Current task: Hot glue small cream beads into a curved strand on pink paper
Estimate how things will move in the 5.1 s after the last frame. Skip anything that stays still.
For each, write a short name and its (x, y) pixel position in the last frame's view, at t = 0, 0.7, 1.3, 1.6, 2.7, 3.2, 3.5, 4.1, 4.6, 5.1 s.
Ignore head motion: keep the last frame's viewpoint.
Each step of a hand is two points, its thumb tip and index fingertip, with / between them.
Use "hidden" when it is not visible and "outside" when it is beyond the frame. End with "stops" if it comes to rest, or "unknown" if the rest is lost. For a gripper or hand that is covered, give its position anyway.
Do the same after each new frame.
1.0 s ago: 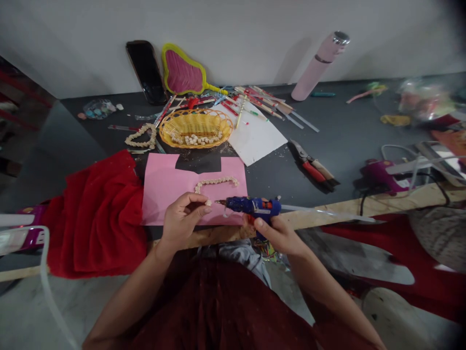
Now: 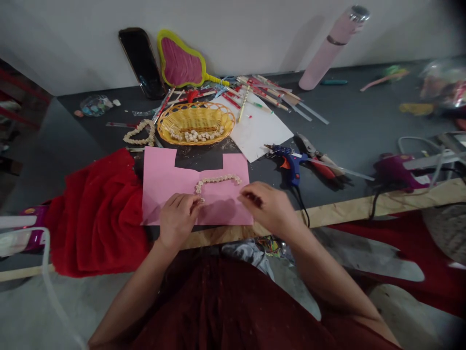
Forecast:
left hand: (205, 201)/(201, 201) (203, 197)/(198, 201) (190, 205)/(195, 202) (189, 209)/(196, 207) (183, 207)/(198, 190) (184, 206)/(199, 192) (185, 205)/(199, 192) (185, 206)/(199, 193) (183, 207)/(198, 191) (185, 214)/(200, 202)

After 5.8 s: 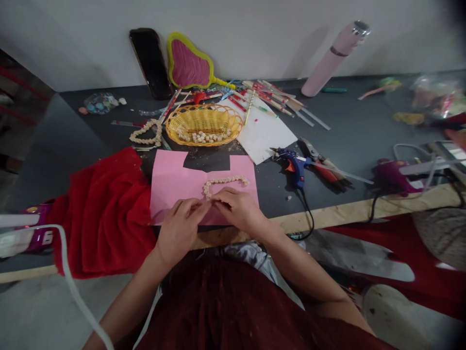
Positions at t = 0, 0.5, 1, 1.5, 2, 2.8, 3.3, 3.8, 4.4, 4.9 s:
left hand: (191, 214)/(211, 202) (202, 211)/(208, 203) (202, 210)/(210, 201) (203, 211)/(211, 198) (201, 211)/(215, 196) (203, 210)/(210, 193) (204, 210)/(212, 195) (208, 210)/(213, 197) (217, 207)/(221, 192) (229, 204)/(233, 183)
right hand: (217, 201)/(209, 201) (222, 191)/(214, 188) (223, 198)/(215, 194) (226, 202)/(222, 196) (221, 192)/(210, 192) (238, 189)/(231, 191) (232, 187)/(232, 188) unknown

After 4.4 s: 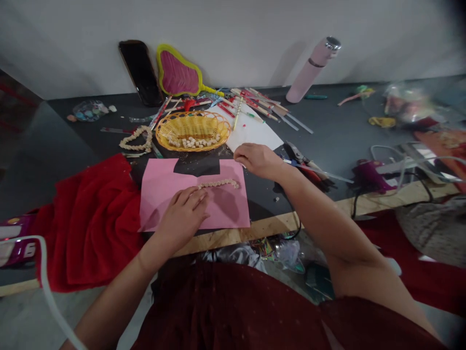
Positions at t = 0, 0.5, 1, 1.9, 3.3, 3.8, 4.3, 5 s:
left hand: (207, 211)/(211, 195) (220, 208)/(223, 187) (222, 207)/(223, 186) (221, 207)/(223, 187) (219, 206)/(225, 188) (219, 207)/(224, 187) (219, 207)/(224, 187) (227, 204)/(236, 189)
right hand: (237, 159)/(234, 164) (235, 175)/(231, 178) (249, 138)/(247, 143) (237, 158)/(230, 159) unknown

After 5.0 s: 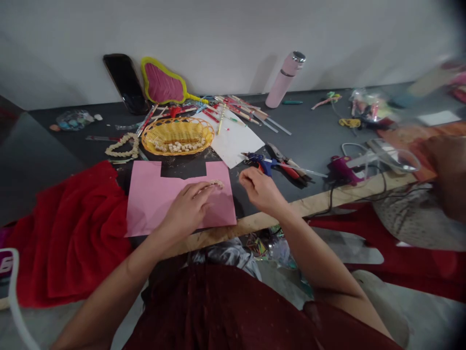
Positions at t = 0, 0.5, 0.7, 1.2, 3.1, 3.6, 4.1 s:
left hand: (212, 203)/(220, 189) (231, 211)/(225, 218) (224, 202)/(221, 211) (219, 169)/(219, 175) (217, 199)/(224, 187) stops
right hand: (240, 181)/(238, 188) (230, 210)/(223, 213) (237, 195)/(228, 190) (220, 165)/(225, 180) unknown

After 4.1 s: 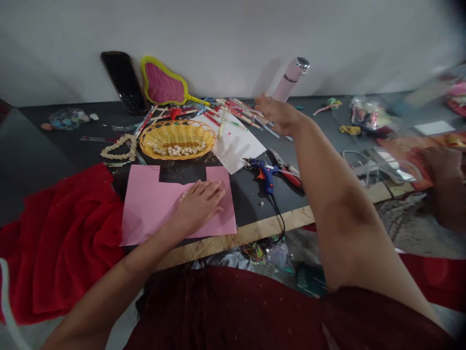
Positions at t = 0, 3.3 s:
left hand: (219, 206)/(223, 192) (131, 125)/(136, 136)
right hand: (258, 97)/(251, 102) (206, 125)/(201, 128)

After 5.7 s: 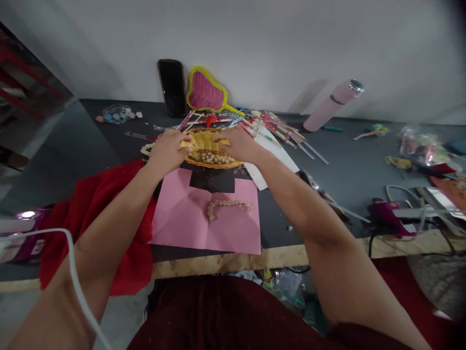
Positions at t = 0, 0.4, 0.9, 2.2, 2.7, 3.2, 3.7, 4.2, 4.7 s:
cream bead heart: (148, 150) (148, 150) (148, 150) (159, 149) stops
small cream bead: hidden hidden hidden hidden hidden (241, 148) (256, 138) (253, 165) hidden
left hand: (189, 149)/(192, 142) (212, 147)/(208, 135) (214, 138)/(208, 146) (153, 164)/(159, 157) (155, 159)/(156, 159) unknown

